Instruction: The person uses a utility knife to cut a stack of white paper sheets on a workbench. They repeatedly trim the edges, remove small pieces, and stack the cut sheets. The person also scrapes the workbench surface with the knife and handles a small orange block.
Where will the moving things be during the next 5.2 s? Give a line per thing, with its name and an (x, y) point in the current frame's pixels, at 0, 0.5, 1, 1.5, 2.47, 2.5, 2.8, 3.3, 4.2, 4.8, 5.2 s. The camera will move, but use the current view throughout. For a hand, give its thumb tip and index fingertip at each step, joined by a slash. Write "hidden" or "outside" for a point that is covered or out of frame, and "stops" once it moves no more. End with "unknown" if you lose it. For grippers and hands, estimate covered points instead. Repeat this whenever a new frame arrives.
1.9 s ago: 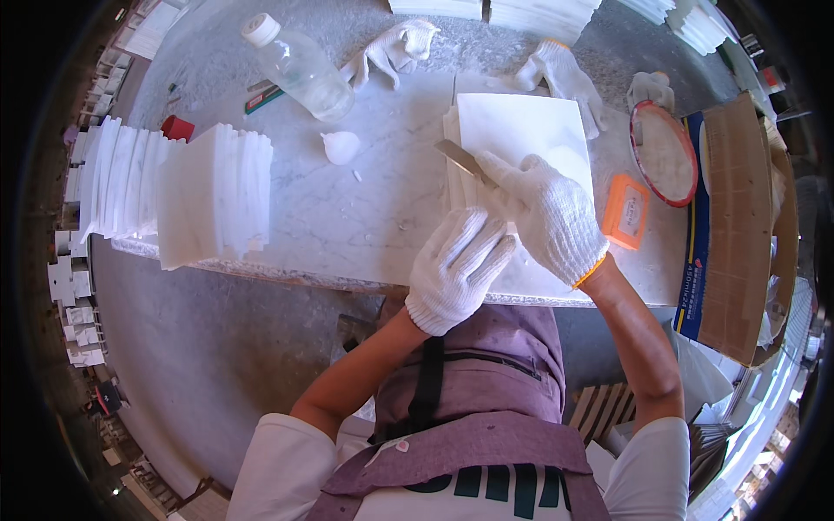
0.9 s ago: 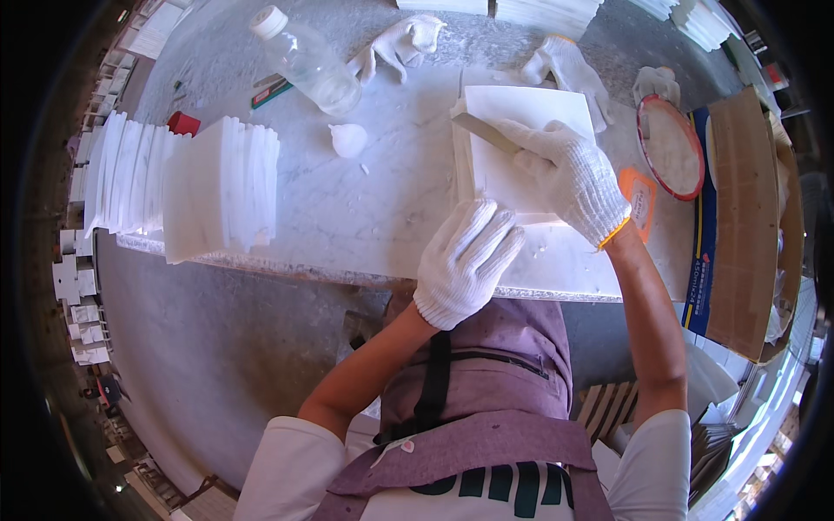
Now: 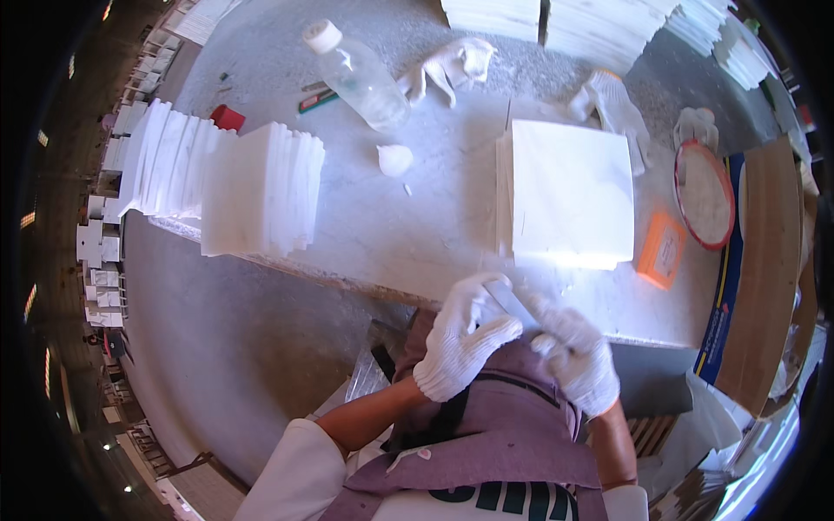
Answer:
flat metal knife blade: (512, 306) hidden hidden hidden hidden hidden hidden hidden (634, 240) (499, 365) (635, 212)
white square marble tile: (573, 188) (573, 188) (573, 188) (573, 188) (573, 188) (573, 188) (573, 188) (558, 199) (566, 193) (556, 221) (569, 213)
left hand: (508, 323)/(498, 288) (550, 306)/(548, 261) (511, 318)/(519, 294) (479, 273)/(484, 249) (527, 272)/(531, 227) (526, 272)/(532, 231) (596, 202)/(600, 151) (613, 100)/(600, 79) (523, 174)/(519, 141) (541, 182)/(556, 149) (551, 311)/(568, 271)
right hand: (535, 340)/(537, 295) (567, 354)/(564, 336) (548, 369)/(542, 349) (531, 373)/(526, 352) (543, 359)/(540, 333) (545, 358)/(542, 332) (554, 356)/(551, 327) (567, 357)/(567, 330) (615, 263)/(615, 252) (522, 359)/(515, 340) (646, 261)/(651, 220)

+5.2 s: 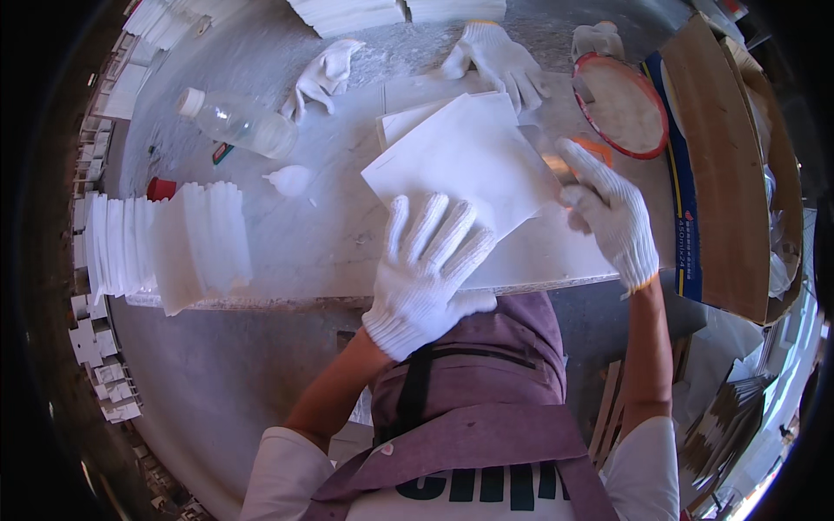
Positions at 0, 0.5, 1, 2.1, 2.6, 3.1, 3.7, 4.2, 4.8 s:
flat metal knife blade: (543, 148) (489, 158) (493, 189) (507, 269) (507, 301) (509, 291) (519, 225) (538, 242) (560, 263)
white square marble tile: (461, 172) (453, 167) (449, 170) (452, 169) (452, 169) (452, 169) (451, 166) (465, 213) (463, 222)
left hand: (480, 274)/(482, 230) (425, 248)/(451, 229) (433, 249)/(452, 230) (464, 291)/(453, 260) (491, 300)/(490, 290) (436, 268)/(442, 260) (415, 245)/(374, 195) (427, 294)/(391, 236) (466, 266)/(455, 207)
right hand: (572, 195)/(565, 151) (534, 173)/(514, 147) (539, 194)/(511, 166) (521, 308)/(523, 265) (496, 318)/(500, 268) (518, 314)/(513, 297) (523, 247)/(520, 233) (535, 290)/(538, 271) (533, 292)/(523, 280)

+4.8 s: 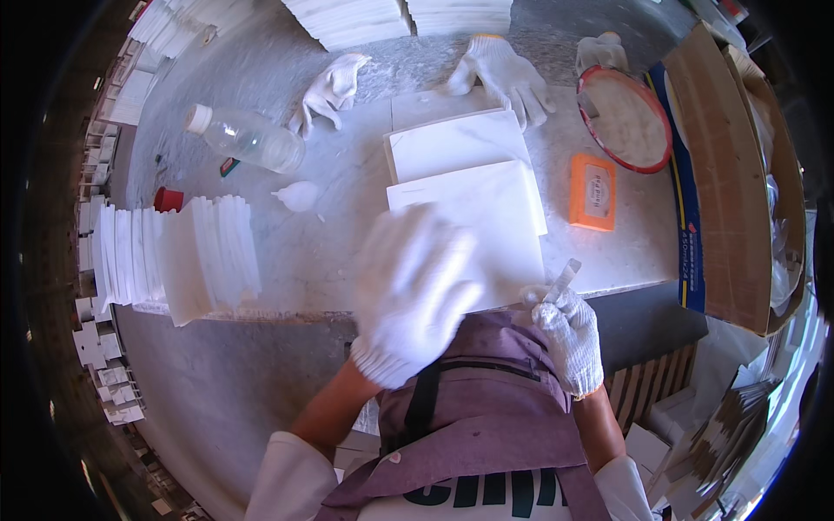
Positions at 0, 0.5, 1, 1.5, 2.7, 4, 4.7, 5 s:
flat metal knife blade: (563, 279) (552, 285) (550, 252) (547, 219) (502, 245) (501, 252) (506, 284) (554, 274)
white square marble tile: (468, 240) (466, 241) (457, 251) (447, 264) (446, 264) (447, 263) (445, 261) (445, 255)
left hand: (471, 284)/(459, 228) (392, 212)/(364, 169) (418, 286)/(413, 277) (386, 252)/(391, 249) (385, 247)/(392, 249) (387, 246)/(393, 248) (384, 246)/(391, 244) (387, 255)/(389, 248)
right hand: (537, 308)/(527, 295) (530, 312)/(519, 300) (501, 336)/(496, 322) (573, 244)/(561, 217) (542, 250)/(522, 226) (545, 254)/(520, 230) (552, 287)/(534, 266) (567, 302)/(564, 273)

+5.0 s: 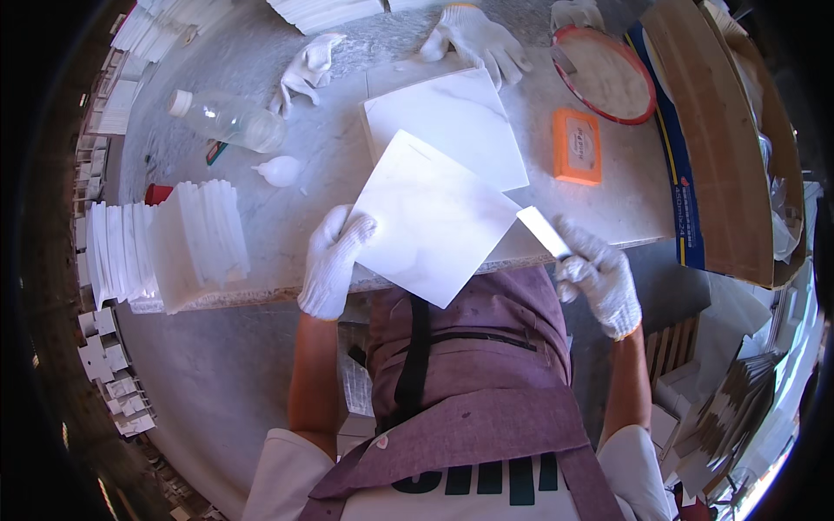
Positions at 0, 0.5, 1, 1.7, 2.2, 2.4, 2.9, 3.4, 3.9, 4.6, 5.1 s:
flat metal knife blade: (545, 233) (455, 266) (448, 259) (510, 162) (490, 181) (475, 170) (478, 204) (515, 209) (495, 280) (471, 270) (533, 250)
white square marble tile: (430, 218) (430, 214) (439, 197) (437, 184) stops
left hand: (371, 221)/(374, 215) (374, 224)/(374, 214) (391, 136)/(375, 143) (459, 258)/(444, 198) (457, 258)/(442, 218) (457, 258)/(442, 219) (459, 256)/(441, 223) (445, 255)/(417, 214) (484, 290)/(488, 270) (459, 285)/(457, 283) (336, 247)/(360, 279)
right hand: (560, 260)/(555, 232) (495, 266)/(486, 255) (475, 270)/(466, 258) (556, 185)/(545, 174) (532, 201)/(515, 178) (522, 190)/(503, 165) (524, 220)/(506, 194) (547, 250)/(541, 212) (499, 312)/(509, 244) (490, 317)/(487, 274) (520, 280)/(509, 273)

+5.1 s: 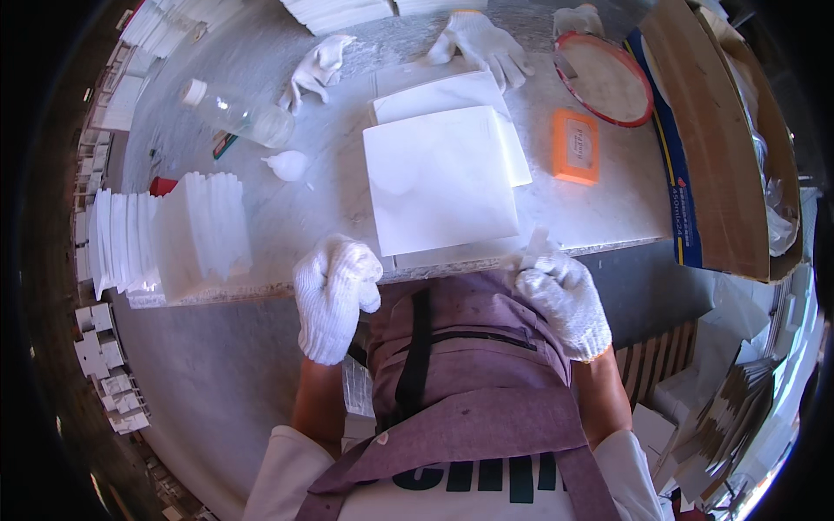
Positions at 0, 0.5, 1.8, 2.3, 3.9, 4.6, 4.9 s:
flat metal knife blade: (534, 246) (575, 197) (595, 275) (600, 293) (648, 121) (612, 94) (604, 99)
white square marble tile: (440, 181) (440, 181) (504, 292) (498, 304) (619, 200) (602, 159) (599, 160)
left hand: (345, 238)/(366, 270) (418, 309)/(413, 274) (470, 282)/(475, 267) (443, 272)/(448, 264) (595, 147)/(584, 157) (570, 122)/(564, 130) (564, 122)/(561, 128)
right hand: (521, 273)/(511, 269) (567, 227)/(548, 224) (566, 299)/(553, 286) (572, 309)/(559, 296) (667, 154)/(659, 131) (638, 109)/(628, 101) (630, 110)/(618, 100)

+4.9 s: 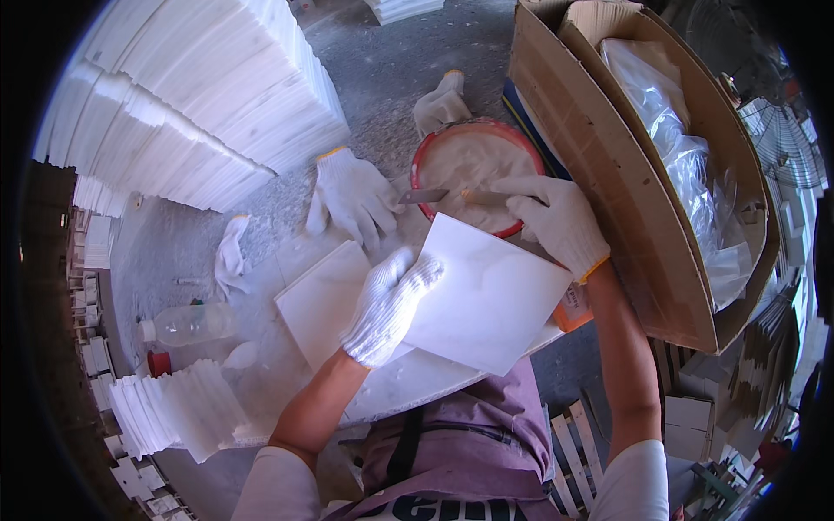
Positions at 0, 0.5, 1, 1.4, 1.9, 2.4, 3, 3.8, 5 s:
flat metal knife blade: (486, 198) (504, 194) (508, 193) (510, 188) (506, 197) (481, 200) (497, 199) (482, 199) (475, 198)
white square marble tile: (482, 293) (482, 293) (482, 276) (476, 288) (467, 292) (465, 282) (464, 264) stops
left hand: (437, 264)/(440, 265) (433, 265)/(438, 263) (452, 231)/(459, 235) (452, 254)/(443, 258) (426, 267)/(423, 266) (413, 248)/(419, 255) (420, 226)/(429, 235) stops
right hand: (517, 198)/(504, 187) (541, 208)/(530, 194) (539, 204)/(530, 191) (543, 199)/(532, 184) (538, 208)/(526, 189) (513, 204)/(500, 193) (536, 211)/(525, 197) (521, 215)/(512, 195) (514, 212)/(504, 194)

